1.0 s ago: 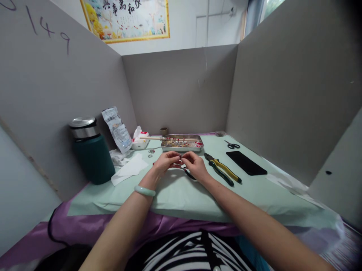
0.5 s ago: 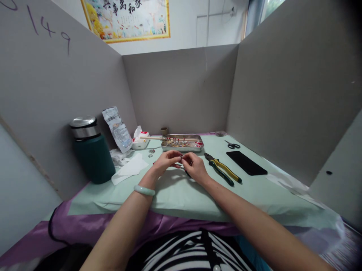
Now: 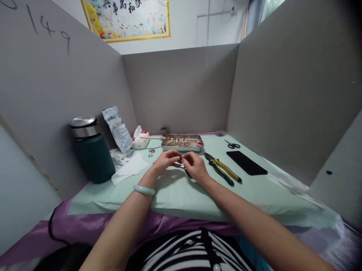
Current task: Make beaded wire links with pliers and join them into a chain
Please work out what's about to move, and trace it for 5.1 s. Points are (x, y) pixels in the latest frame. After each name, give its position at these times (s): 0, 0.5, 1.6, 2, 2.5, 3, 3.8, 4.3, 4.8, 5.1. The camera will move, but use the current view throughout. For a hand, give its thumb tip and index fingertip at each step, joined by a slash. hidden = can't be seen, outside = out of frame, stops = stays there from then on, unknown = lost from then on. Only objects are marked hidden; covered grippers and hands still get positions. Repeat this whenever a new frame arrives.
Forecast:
small black-handled pliers: (188, 173) (188, 173) (188, 173) (188, 173) (188, 173) (188, 173) (185, 169) (193, 158) (185, 166) (184, 167)
beaded wire ring: (150, 155) (150, 155) hidden hidden (184, 158) (183, 157) (177, 153) stops
left hand: (182, 158)/(181, 157) (183, 159)/(182, 158) (154, 158)/(155, 155) (171, 151)/(170, 154) (184, 157)/(183, 158) (183, 157)/(182, 156) (178, 152)/(177, 152) (175, 151)/(178, 150) (176, 149)/(177, 153) (176, 148)/(177, 154)
right hand: (184, 159)/(184, 160) (184, 158)/(184, 160) (182, 159)/(183, 164) (184, 157)/(183, 156) (186, 155)/(186, 156) (185, 156)/(185, 156) (184, 170)/(187, 168) (193, 150)/(187, 156) (183, 163)/(177, 163) (183, 164)/(177, 164)

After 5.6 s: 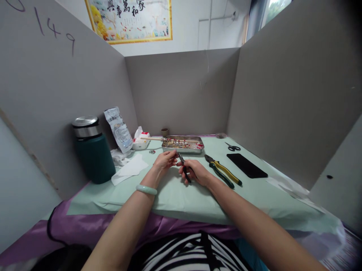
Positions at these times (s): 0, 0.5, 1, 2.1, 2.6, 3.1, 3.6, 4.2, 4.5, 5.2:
small black-handled pliers: (185, 168) (186, 167) (185, 162) (186, 164) (184, 160) stops

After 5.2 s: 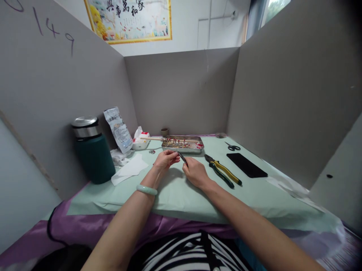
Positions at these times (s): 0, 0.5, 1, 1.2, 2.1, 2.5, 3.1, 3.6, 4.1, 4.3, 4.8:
small black-handled pliers: (184, 160) (184, 160) (184, 160) (184, 161) (187, 166) (192, 173) stops
left hand: (179, 154)/(177, 154) (179, 154)/(177, 151) (176, 151)/(178, 149) (177, 151)/(179, 150) (176, 152)/(175, 151) (183, 156)/(183, 157) stops
right hand: (185, 164)/(183, 164) (185, 164)/(183, 164) (184, 164)/(181, 167) (184, 164)/(180, 167) (188, 167)/(188, 167) (185, 158)/(183, 160) (184, 157)/(184, 157) (184, 158)/(185, 154) (183, 160)/(183, 155) (184, 159)/(184, 154) (184, 158)/(184, 158)

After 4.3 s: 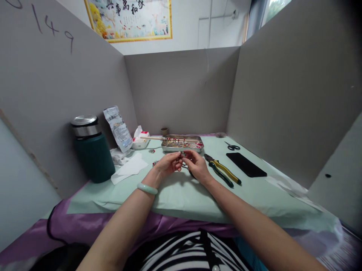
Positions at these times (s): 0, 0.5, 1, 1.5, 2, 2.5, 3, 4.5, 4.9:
small black-handled pliers: (191, 172) (191, 172) (191, 172) (191, 172) (191, 172) (191, 172) (191, 171) (187, 165) (185, 165)
left hand: (181, 153)/(183, 158) (181, 151)/(183, 158) (183, 152)/(186, 160) (183, 156)/(181, 150) (181, 156)/(180, 149) (183, 156)/(184, 154) (180, 153)/(180, 154) (178, 151)/(178, 151) (180, 153)/(178, 151)
right hand: (184, 159)/(183, 153) (184, 157)/(184, 157) (185, 156)/(186, 157) (184, 157)/(185, 159) (182, 158)/(182, 155) (184, 159)/(181, 155) (189, 162)/(192, 162) (185, 158)/(181, 164) (183, 160)/(180, 166)

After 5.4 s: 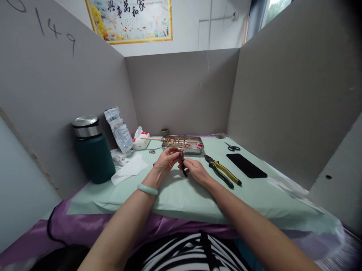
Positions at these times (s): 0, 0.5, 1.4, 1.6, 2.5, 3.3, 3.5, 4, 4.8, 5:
small black-handled pliers: (184, 166) (184, 166) (185, 163) (184, 163) (183, 166) (188, 162) (190, 162) (189, 170) stops
beaded wire ring: (182, 153) (182, 152) (182, 153) (183, 153) (185, 155) (181, 150) (182, 154) (185, 156) (185, 160) (185, 160)
left hand: (179, 154)/(178, 150) (180, 154)/(179, 149) (180, 155)/(179, 148) (180, 153)/(184, 150) (182, 156)/(186, 154) (181, 155)/(182, 147) (182, 156)/(182, 149) (186, 161)/(187, 155) (184, 156)/(184, 160) (184, 156)/(185, 159)
right hand: (183, 161)/(180, 167) (183, 160)/(180, 166) (185, 161)/(184, 168) (185, 161)/(181, 165) (183, 162)/(181, 167) (188, 157)/(187, 163) (191, 157)/(192, 163) (190, 157)/(188, 158) stops

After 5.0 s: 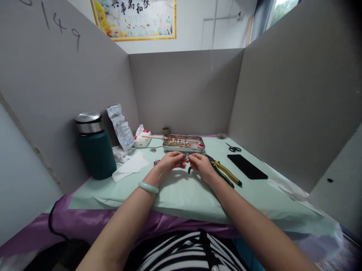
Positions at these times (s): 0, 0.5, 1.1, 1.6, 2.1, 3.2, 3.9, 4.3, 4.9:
beaded wire ring: (153, 150) (153, 150) (153, 150) (153, 150) (153, 150) (155, 146) (177, 159) (182, 159) (183, 157)
left hand: (185, 155)/(186, 159) (185, 157)/(184, 159) (173, 149)/(173, 151) (156, 165)/(156, 165) (161, 164)/(157, 163) (158, 146)/(157, 144) (178, 163)/(178, 160) (183, 158)/(182, 160) (185, 158)/(185, 155)

